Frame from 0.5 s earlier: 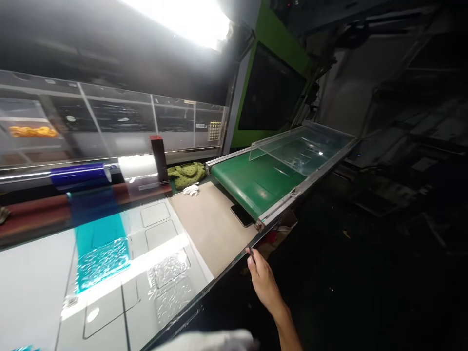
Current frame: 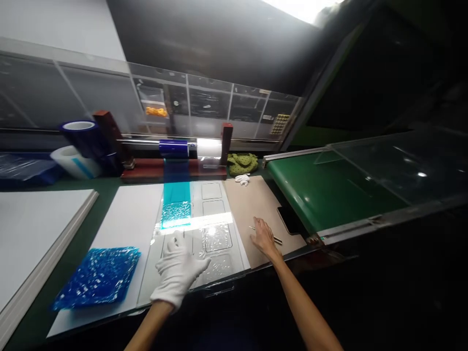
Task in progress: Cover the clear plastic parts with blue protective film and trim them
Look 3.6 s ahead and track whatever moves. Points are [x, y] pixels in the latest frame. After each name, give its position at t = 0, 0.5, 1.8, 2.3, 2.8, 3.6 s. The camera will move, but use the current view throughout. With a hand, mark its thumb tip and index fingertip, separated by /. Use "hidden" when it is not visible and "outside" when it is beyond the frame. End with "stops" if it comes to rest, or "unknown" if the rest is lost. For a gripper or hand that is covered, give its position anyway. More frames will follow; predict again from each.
clear plastic part: [183, 255] [196, 247] [174, 250] [174, 250] [174, 250] hidden
blue protective film strip: [176, 202] [176, 202] [176, 202] [176, 203] [175, 204] [176, 237]
left hand: [207, 253]/[185, 229] [205, 237]/[195, 221] [184, 274]/[151, 274] unknown
right hand: [252, 236]/[252, 220] [212, 271]/[211, 232] [219, 218]/[214, 195] [233, 237]/[232, 220] [212, 226]/[212, 220] [177, 312]/[183, 325]

